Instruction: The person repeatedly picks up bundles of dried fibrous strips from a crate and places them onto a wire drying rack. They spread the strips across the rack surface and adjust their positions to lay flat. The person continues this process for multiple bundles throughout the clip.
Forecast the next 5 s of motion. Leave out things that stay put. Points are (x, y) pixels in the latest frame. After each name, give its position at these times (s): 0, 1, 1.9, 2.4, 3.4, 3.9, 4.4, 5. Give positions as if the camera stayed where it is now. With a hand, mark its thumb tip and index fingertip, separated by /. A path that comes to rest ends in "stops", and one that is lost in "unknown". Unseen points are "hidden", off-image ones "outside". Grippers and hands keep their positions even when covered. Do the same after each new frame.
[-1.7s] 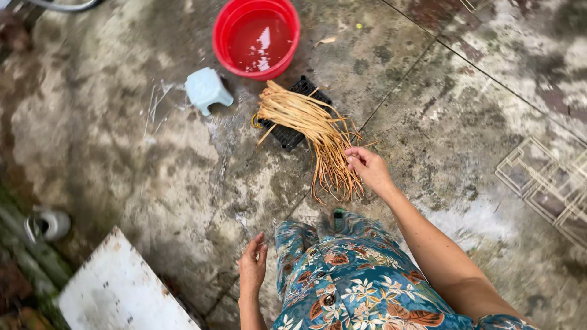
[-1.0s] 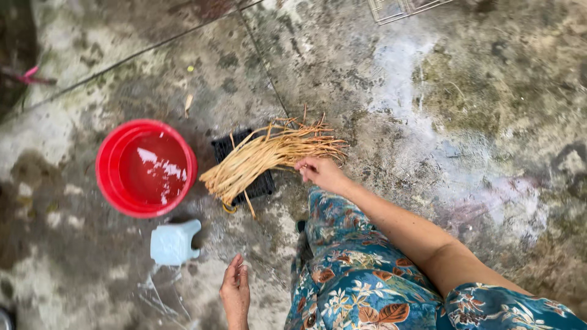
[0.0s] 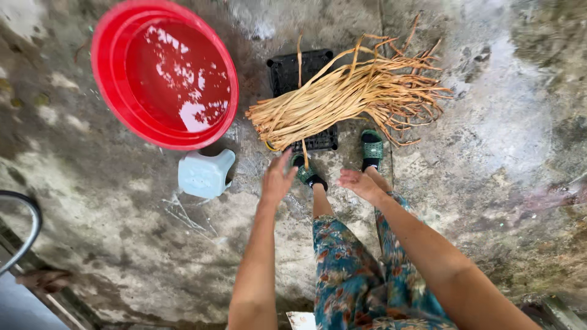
bundle of dried tan fibrous strips: (338, 96) (344, 102) (352, 108) (365, 122) outside outside outside outside
left hand: (298, 165)/(290, 145) (316, 137)/(301, 115) (335, 144)/(331, 141) (363, 152)/(357, 148) outside outside outside outside
right hand: (330, 177)/(330, 165) (304, 146)/(306, 138) (328, 144)/(320, 149) (359, 152)/(356, 148) outside outside outside outside

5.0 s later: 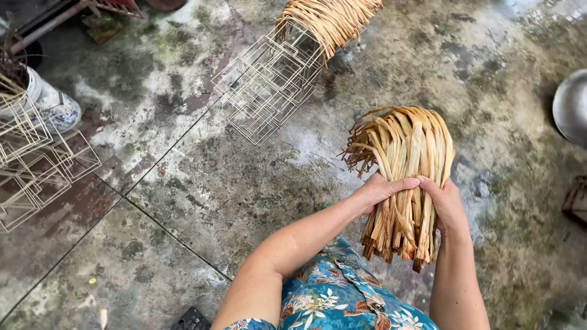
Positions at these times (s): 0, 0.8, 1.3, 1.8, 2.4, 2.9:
bundle of dried tan fibrous strips: (405, 170) (392, 51) outside (253, 2) (268, 67) (272, 79)
left hand: (414, 183)/(413, 176) (403, 57)/(399, 57) outside (266, 7)/(260, 15) (287, 77)/(282, 83) (293, 88)/(289, 93)
right hand: (422, 179)/(421, 170) (409, 55)/(408, 49) outside (259, 5)/(260, 6) (283, 66)/(280, 67) (297, 78)/(292, 75)

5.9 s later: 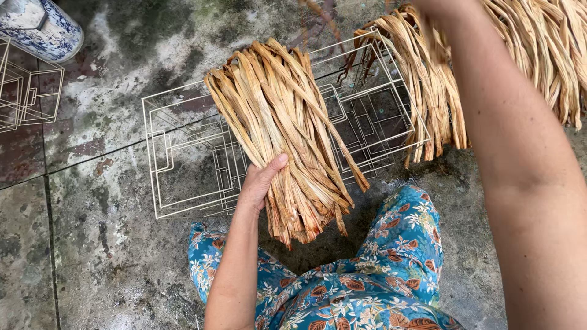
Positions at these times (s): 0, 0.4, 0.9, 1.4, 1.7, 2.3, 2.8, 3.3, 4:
right hand: (392, 14)/outside (389, 64)/(394, 39) (382, 107)/(398, 77) (329, 113)/(327, 109) (367, 63)/(365, 52) (366, 110)/(367, 84) (380, 105)/(383, 76) (376, 116)/(380, 86) (310, 157)/(324, 119)

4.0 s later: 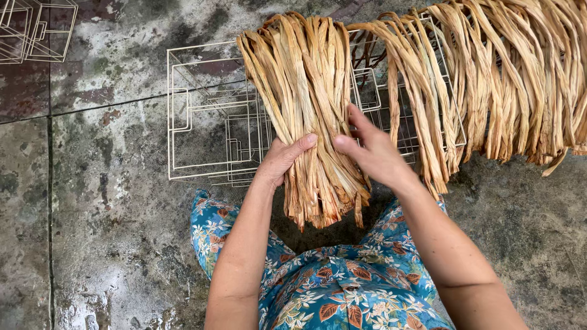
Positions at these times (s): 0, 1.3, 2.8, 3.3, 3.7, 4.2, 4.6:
bundle of dried tan fibrous strips: (305, 112) (278, 80) (270, 118) (270, 120) (269, 119) (275, 117) (285, 119)
left hand: (313, 140)/(308, 128) (263, 71)/(264, 60) (264, 137)/(262, 125) stops
right hand: (337, 142)/(358, 104) (305, 80)/(312, 26) (380, 52)/(392, 29) (384, 77)/(401, 39) (334, 88)/(353, 49) (342, 104)/(350, 72) (357, 121)/(364, 116)

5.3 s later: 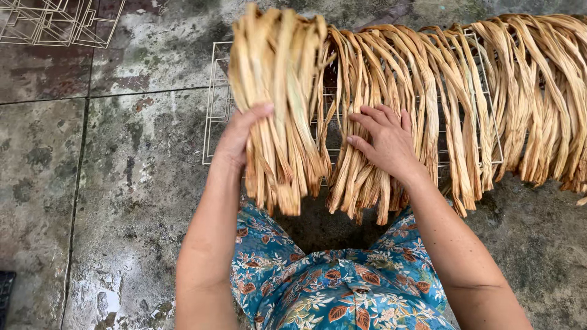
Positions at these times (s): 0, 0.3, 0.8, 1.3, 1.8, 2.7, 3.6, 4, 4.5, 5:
bundle of dried tan fibrous strips: (298, 112) (309, 116) (312, 123) (321, 117) (324, 120) (337, 119) (327, 121) (328, 119) stops
left hand: (275, 114)/(273, 105) (273, 110)/(265, 103) (260, 118)/(253, 107) (275, 81)/(267, 53) (252, 92)/(225, 70) (295, 119)/(292, 96) (262, 151)/(221, 119) (238, 154)/(215, 126) (284, 177)/(286, 142) (312, 155)/(280, 146)
right hand: (350, 140)/(353, 117) (313, 136)/(316, 107) (338, 127)/(343, 101) (317, 133)/(326, 101) (315, 136)/(324, 105) (364, 104)/(371, 73) (313, 178)/(307, 149) (321, 185)/(318, 162) (320, 190)/(327, 166) (323, 176)/(320, 164)

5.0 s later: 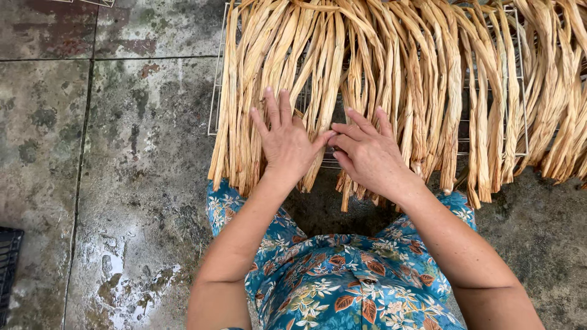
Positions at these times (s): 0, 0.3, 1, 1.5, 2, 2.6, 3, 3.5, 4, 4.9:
bundle of dried tan fibrous strips: (353, 96) (356, 98) (362, 96) (360, 102) (359, 104) (349, 108) (340, 102) (345, 103) (355, 104) (351, 101)
left hand: (328, 134)/(294, 122) (313, 130)/(300, 123) (283, 80)/(285, 94) (338, 165)/(312, 122) (371, 124)/(348, 83) (375, 119)/(375, 89) (423, 78)/(392, 43) (444, 66)/(429, 19) (454, 90)/(439, 54) (401, 80)/(386, 44)
right hand: (339, 157)/(336, 144) (344, 160)/(342, 149) (342, 163)/(339, 152) (343, 171)/(343, 154) (378, 137)/(381, 117) (443, 112)/(456, 91) (434, 64)/(486, 33) (442, 58)/(472, 22) (490, 78)/(532, 54) (418, 43)/(428, 29)

